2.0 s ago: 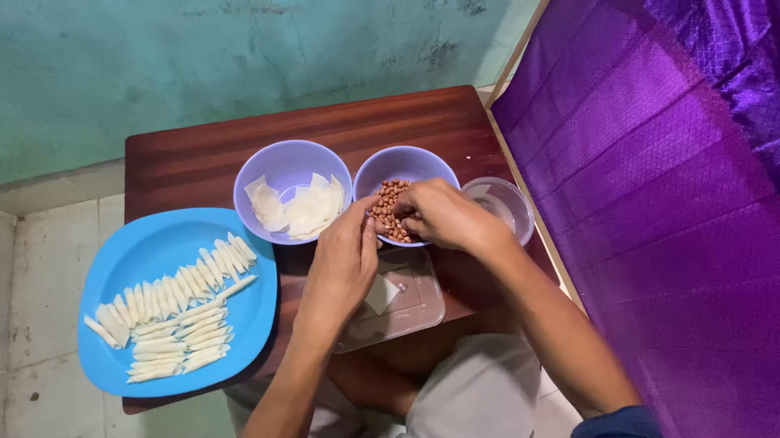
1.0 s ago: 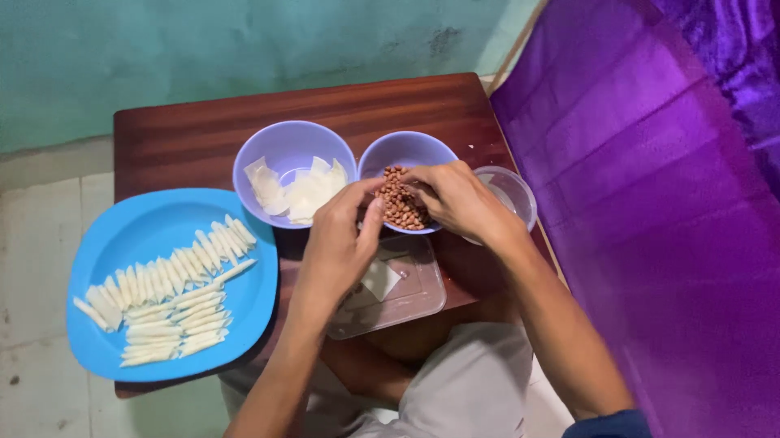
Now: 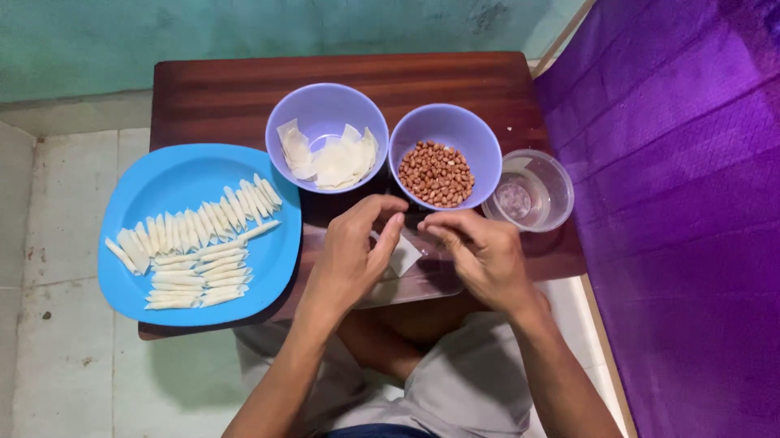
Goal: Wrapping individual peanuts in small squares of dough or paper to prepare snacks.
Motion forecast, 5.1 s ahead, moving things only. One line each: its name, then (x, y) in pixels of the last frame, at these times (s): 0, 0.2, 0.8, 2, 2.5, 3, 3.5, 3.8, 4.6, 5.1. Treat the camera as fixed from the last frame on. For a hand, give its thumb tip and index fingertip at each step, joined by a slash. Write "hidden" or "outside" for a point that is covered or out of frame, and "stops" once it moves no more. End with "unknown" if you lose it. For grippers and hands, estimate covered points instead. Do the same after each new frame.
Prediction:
left hand: (400, 218)/(409, 209) (393, 269)/(393, 264) (393, 281)/(393, 269) (398, 280)/(396, 271) (395, 276)/(393, 273) (392, 273)/(394, 262) (395, 269)/(394, 266) stops
right hand: (431, 230)/(421, 225) (413, 267)/(409, 265) (401, 279)/(396, 273) (402, 274)/(402, 271) (400, 272)/(398, 269) (403, 269)/(399, 263) (404, 268)/(400, 265) (406, 270)/(401, 266) (405, 266)/(400, 262) (402, 262)/(399, 260)

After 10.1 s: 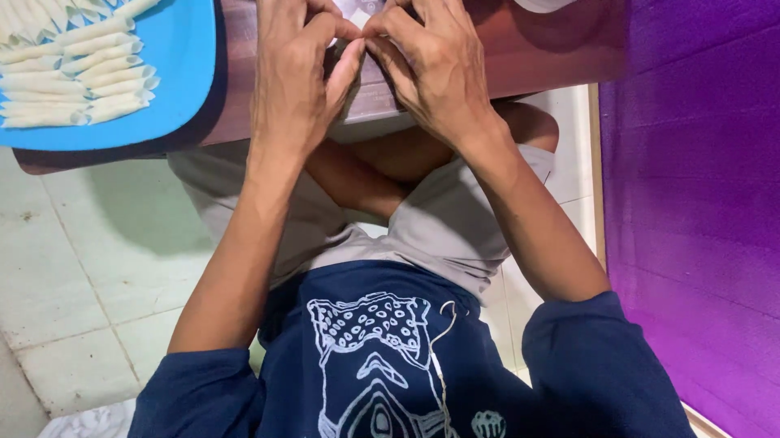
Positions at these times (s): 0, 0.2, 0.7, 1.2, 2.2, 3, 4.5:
small white dough wrapper: (361, 19) (359, 20) (357, 14) (357, 10) (354, 7) (336, 3) (293, 32)
left hand: (361, 35)/(350, 36) (360, 42)/(350, 37) (352, 41)/(348, 39) (353, 32)/(349, 29) (358, 25)/outside (341, 14)/outside (322, 35)/(302, 24)
right hand: (369, 30)/(376, 33) (367, 37)/(373, 35) (367, 31)/(372, 32) (368, 31)/(368, 30) (372, 8)/(366, 9) (355, 14)/(351, 13) (314, 52)/(305, 17)

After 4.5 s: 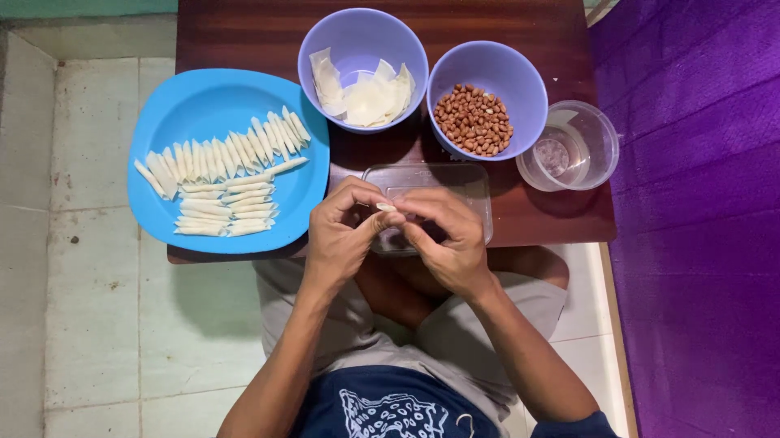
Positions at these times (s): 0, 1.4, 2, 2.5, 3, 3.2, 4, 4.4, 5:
small white dough wrapper: (386, 208) (273, 176) (273, 176) (279, 174) (286, 172) stops
left hand: (404, 212)/(392, 203) (258, 184)/(257, 178) (262, 180)/(259, 177) (271, 180)/(265, 174) (279, 184)/(275, 171) (287, 183)/(280, 164) (430, 201)/(413, 164) (426, 203)/(413, 163) (351, 139)/(357, 115)
right hand: (397, 220)/(396, 203) (289, 171)/(302, 178) (289, 170)/(290, 174) (292, 169)/(291, 171) (304, 174)/(298, 168) (320, 180)/(310, 169) (434, 206)/(430, 188) (434, 206)/(430, 188) (435, 165)/(424, 146)

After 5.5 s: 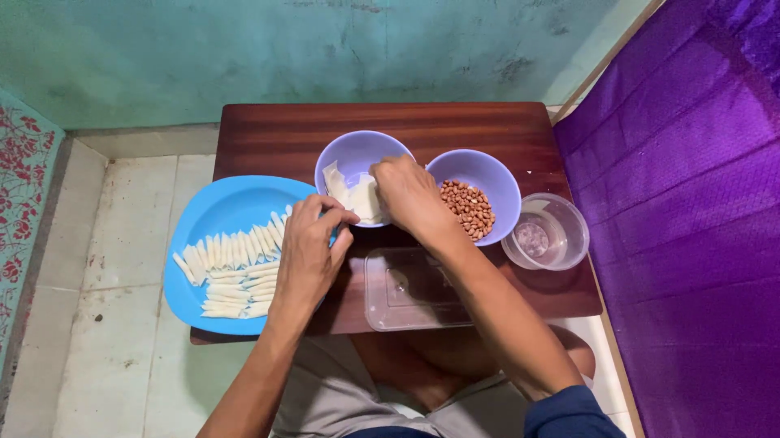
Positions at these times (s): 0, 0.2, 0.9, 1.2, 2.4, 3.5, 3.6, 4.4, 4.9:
small white dough wrapper: hidden hidden (367, 191) (386, 178) (423, 280) stops
left hand: (347, 226)/(356, 226) (347, 226)/(354, 225) (336, 214)/(347, 197) (360, 198)/(351, 170) (409, 279)/(408, 262) (417, 287)/(415, 278) stops
right hand: (384, 188)/(384, 190) (380, 185)/(383, 188) (378, 176)/(375, 178) (401, 173)/(395, 168) (438, 278)/(436, 269) (428, 289)/(424, 279) (427, 289)/(423, 277) (429, 289)/(426, 281) (421, 299)/(424, 286)

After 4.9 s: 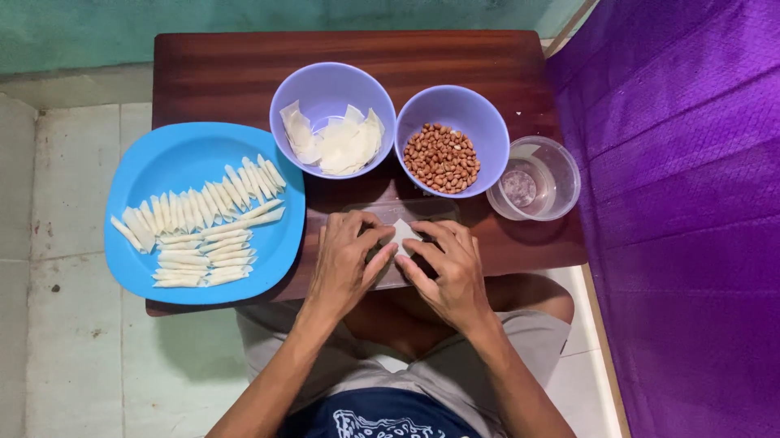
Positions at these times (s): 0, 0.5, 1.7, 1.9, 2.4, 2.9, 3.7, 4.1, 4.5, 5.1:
left hand: (394, 250)/(394, 237) (418, 190)/(425, 163) (412, 149)/(441, 125) (411, 150)/(440, 125) (422, 165)/(442, 141) (399, 249)/(404, 243) (400, 264)/(400, 257) stops
right hand: (400, 257)/(403, 243) (443, 173)/(433, 152) (444, 164)/(442, 163) (450, 160)/(443, 161) (456, 153)/(440, 150) (422, 249)/(413, 247) (411, 262)/(406, 258) (404, 263)/(400, 252) stops

